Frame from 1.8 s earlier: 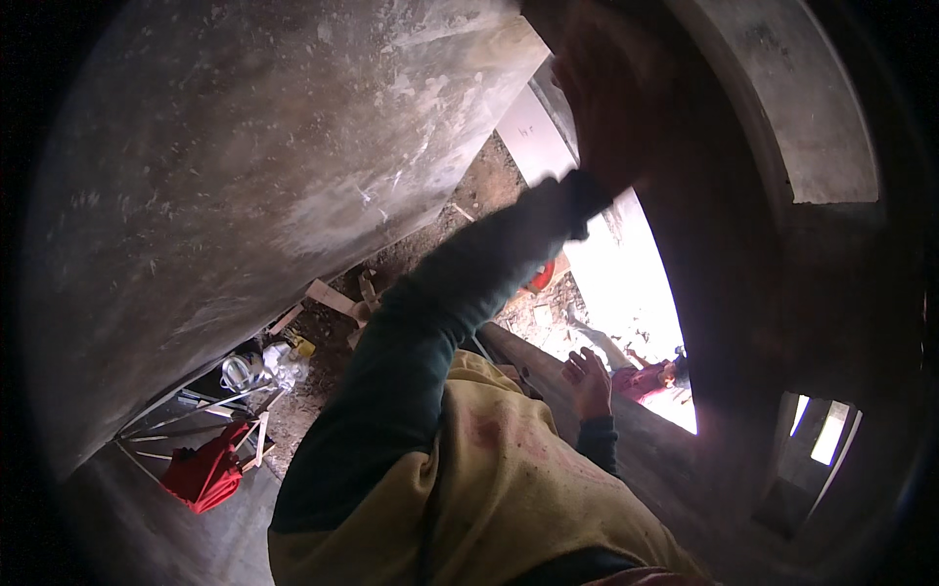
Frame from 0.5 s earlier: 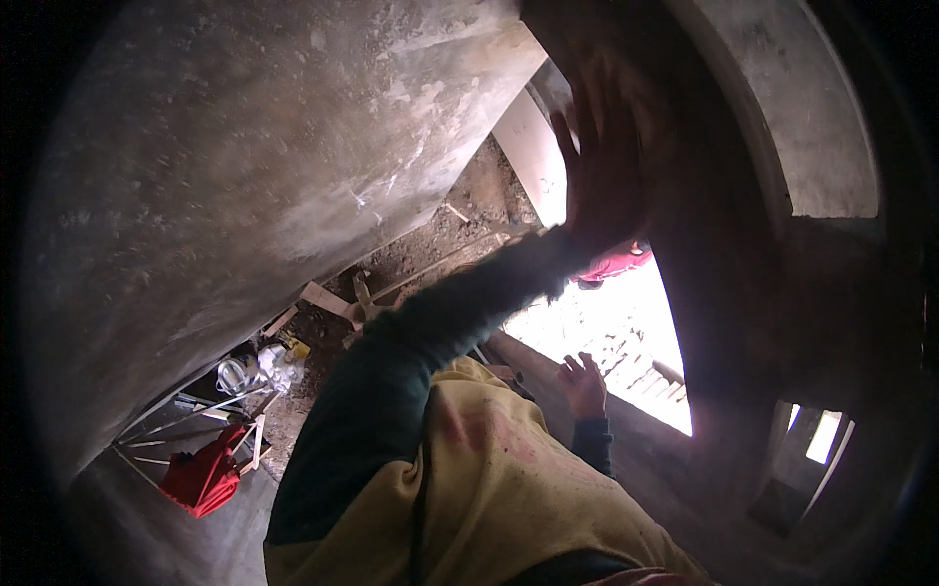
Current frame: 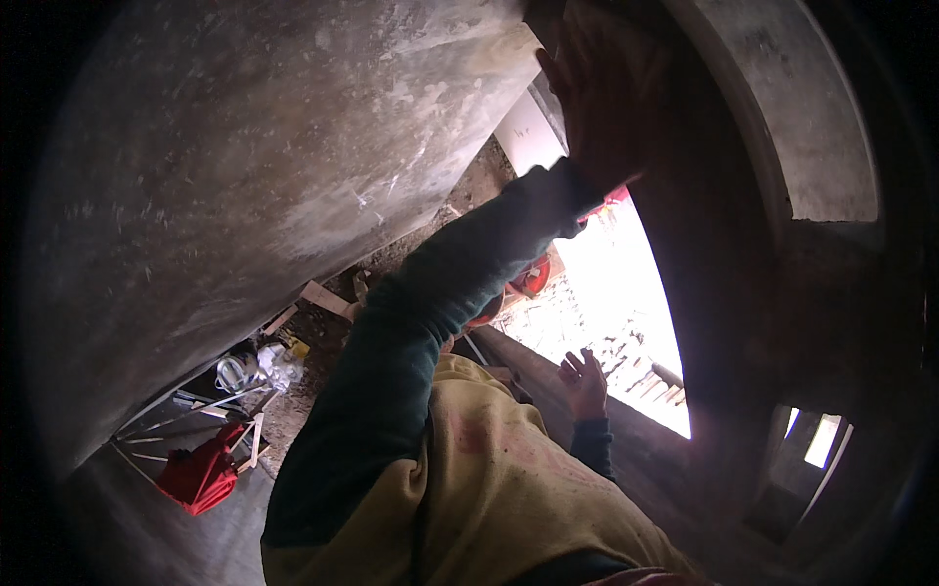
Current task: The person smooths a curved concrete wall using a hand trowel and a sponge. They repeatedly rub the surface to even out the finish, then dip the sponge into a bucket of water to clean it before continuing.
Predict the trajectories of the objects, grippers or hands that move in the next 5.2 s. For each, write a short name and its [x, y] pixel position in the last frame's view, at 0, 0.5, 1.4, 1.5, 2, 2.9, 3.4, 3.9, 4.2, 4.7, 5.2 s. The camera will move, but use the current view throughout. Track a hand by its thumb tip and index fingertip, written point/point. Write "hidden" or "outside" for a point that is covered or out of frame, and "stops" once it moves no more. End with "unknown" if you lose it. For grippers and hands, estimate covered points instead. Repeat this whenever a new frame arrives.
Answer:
folded brown paper rubbing pad: [616, 66] [625, 115] [622, 95] [608, 44] [632, 112] [633, 98] [596, 30] [590, 43] [598, 48] [611, 106] [601, 68]
left hand: [654, 135]/[630, 74] [666, 140]/[647, 73] [648, 111]/[621, 54] [648, 113]/[615, 56] [648, 129]/[632, 73] [649, 104]/[628, 44] [629, 99]/[620, 40] [627, 105]/[610, 46] [644, 113]/[636, 50] [623, 111]/[614, 58] [633, 117]/[625, 72]
right hand: [590, 354]/[580, 349] [685, 301]/[713, 274] [739, 245]/[764, 208] [730, 259]/[757, 218] [739, 206]/[776, 165] [751, 242]/[797, 198] [725, 247]/[774, 190] [727, 255]/[773, 195] [739, 272]/[786, 218] [716, 288]/[779, 225] [715, 305]/[779, 247]

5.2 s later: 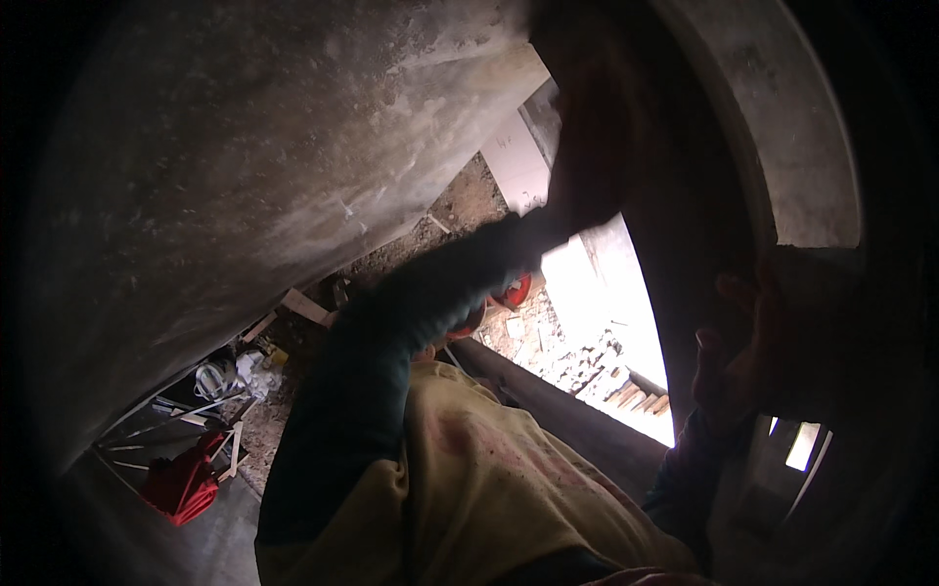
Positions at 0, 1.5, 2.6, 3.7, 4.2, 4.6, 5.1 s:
folded brown paper rubbing pad: [602, 91] [570, 79] [568, 97] [614, 135] [662, 223] [668, 210] [640, 109]
left hand: [629, 141]/[625, 96] [596, 136]/[587, 81] [594, 137]/[581, 89] [645, 197]/[632, 141] [659, 219]/[664, 165] [669, 215]/[681, 171] [658, 167]/[674, 121]
right hand: [706, 327]/[769, 275] [677, 324]/[723, 269] [657, 340]/[703, 285] [672, 374]/[724, 328] [673, 373]/[720, 336] [670, 379]/[713, 344] [678, 389]/[713, 357]

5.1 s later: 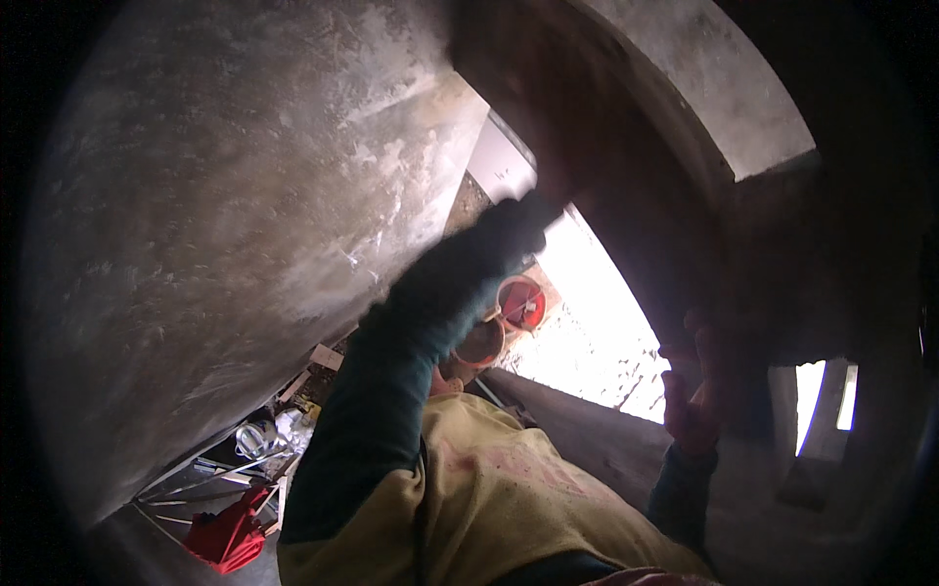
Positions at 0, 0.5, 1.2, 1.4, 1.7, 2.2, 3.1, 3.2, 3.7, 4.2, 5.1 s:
folded brown paper rubbing pad: [565, 100] [523, 71] [516, 38] [517, 47] [515, 48] [541, 89] [595, 130] [634, 210] [593, 118] [666, 278] [688, 328]
left hand: [603, 150]/[597, 99] [566, 108]/[558, 61] [533, 91]/[549, 55] [532, 83]/[542, 47] [567, 86]/[547, 39] [581, 100]/[562, 48] [614, 144]/[598, 90] [632, 186]/[619, 130] [650, 232]/[642, 176] [670, 301]/[674, 246] [671, 368]/[689, 335]
right hand: [674, 366]/[702, 322] [661, 364]/[689, 315] [663, 351]/[694, 306] [660, 346]/[690, 300] [656, 346]/[686, 294] [659, 347]/[695, 299] [662, 374]/[696, 326] [666, 380]/[698, 333] [674, 393]/[708, 348] [683, 417]/[716, 381] [693, 458]/[723, 435]

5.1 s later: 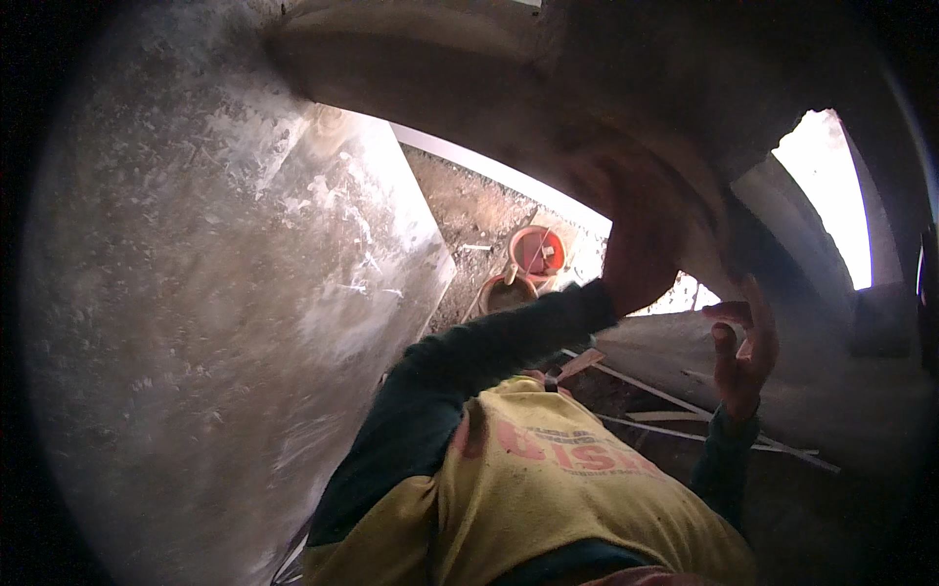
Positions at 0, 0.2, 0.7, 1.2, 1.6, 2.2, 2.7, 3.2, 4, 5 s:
folded brown paper rubbing pad: [653, 190] [695, 318] [582, 387] [541, 381] [616, 356] [765, 311] [771, 260] [738, 252] [793, 307] [804, 316]
left hand: [660, 241]/[656, 198] [665, 351]/[682, 304] [554, 386]/[572, 383] [531, 360]/[540, 351] [563, 278]/[588, 265] [519, 86]/outside [510, 86]/[473, 14] [509, 79]/[468, 14] [511, 77]/[467, 15] [504, 69]/[455, 1]
right hand: [726, 331]/[754, 291] [750, 388]/[770, 352] [577, 400]/[599, 376] [537, 389]/[549, 376] [606, 365]/[604, 353] [737, 254]/[769, 276] [722, 242]/[747, 250] [734, 280]/[769, 287] [775, 293]/[796, 304] [794, 296]/[818, 309]

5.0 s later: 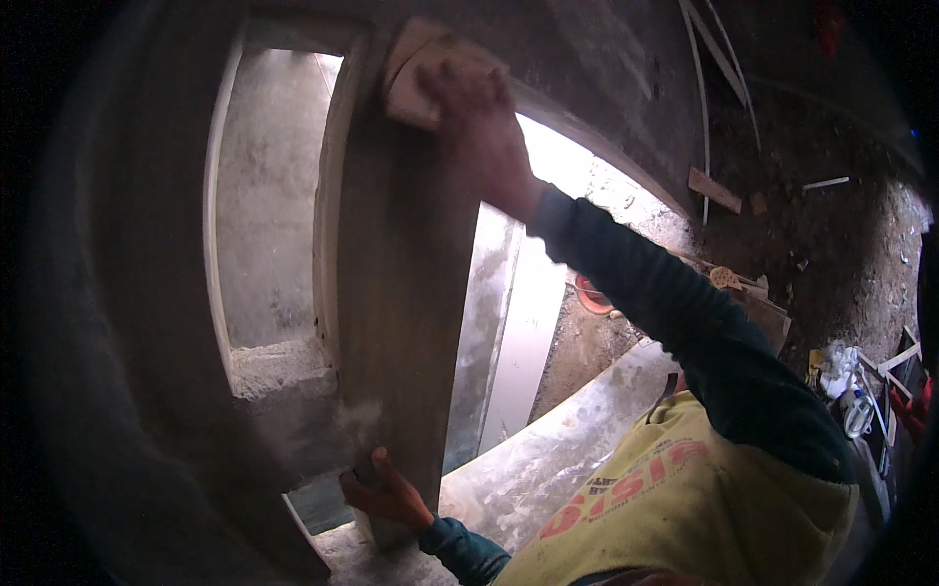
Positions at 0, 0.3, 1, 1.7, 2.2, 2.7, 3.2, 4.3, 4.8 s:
folded brown paper rubbing pad: [437, 76] [426, 90] [457, 53] [430, 213] [438, 295] [466, 215] [493, 90] [466, 241] [471, 336]
left hand: [380, 448]/[348, 469] [381, 446]/[348, 468] [384, 447]/[350, 465] [380, 447]/[347, 466] [379, 448]/[348, 466] [383, 450]/[354, 469] [403, 444]/[362, 458] [400, 447]/[361, 454] [388, 451]/[357, 449]
right hand: [427, 109]/[413, 69] [428, 107]/[407, 64] [446, 96]/[433, 49] [454, 250]/[419, 221] [443, 277]/[422, 243] [482, 229]/[463, 196] [507, 164]/[486, 127] [499, 270]/[465, 244] [498, 303]/[461, 280]

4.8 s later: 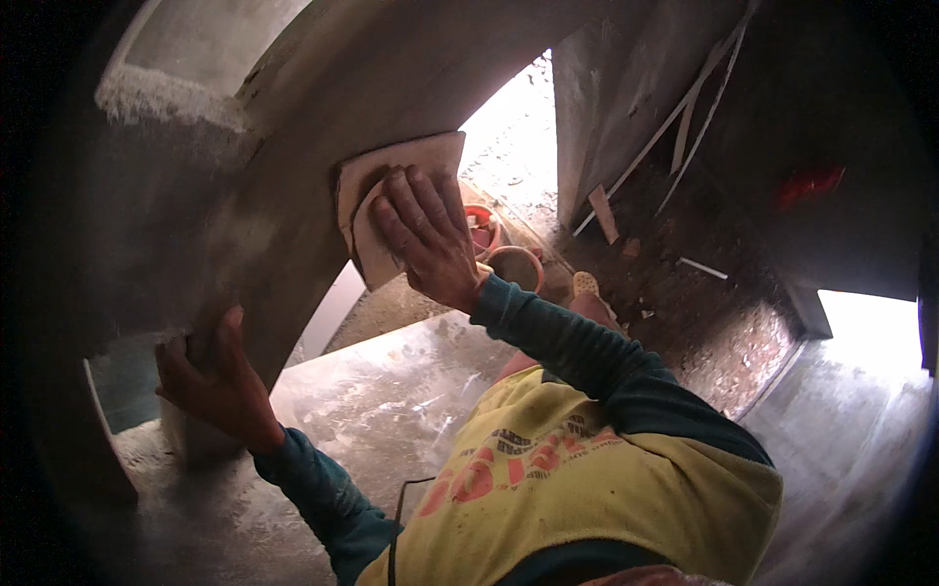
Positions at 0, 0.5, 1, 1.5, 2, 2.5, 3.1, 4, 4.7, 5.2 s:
folded brown paper rubbing pad: [393, 202] [377, 189] [520, 39] outside [482, 42] outside outside hidden hidden [603, 4]
left hand: [225, 322]/[189, 309] [230, 312]/[180, 332] [238, 314]/[185, 326] [240, 317]/[188, 323] [239, 312]/[185, 326] [233, 324]/[180, 334] [215, 357]/[165, 370] [222, 300]/[186, 277] [215, 264]/[175, 247] [226, 269]/[188, 251]
right hand: [438, 181]/[428, 132] [414, 160]/[416, 114] [483, 86]/[502, 41] [474, 72]/[500, 13] [487, 81]/[503, 30] [541, 37]/outside outside outside outside outside

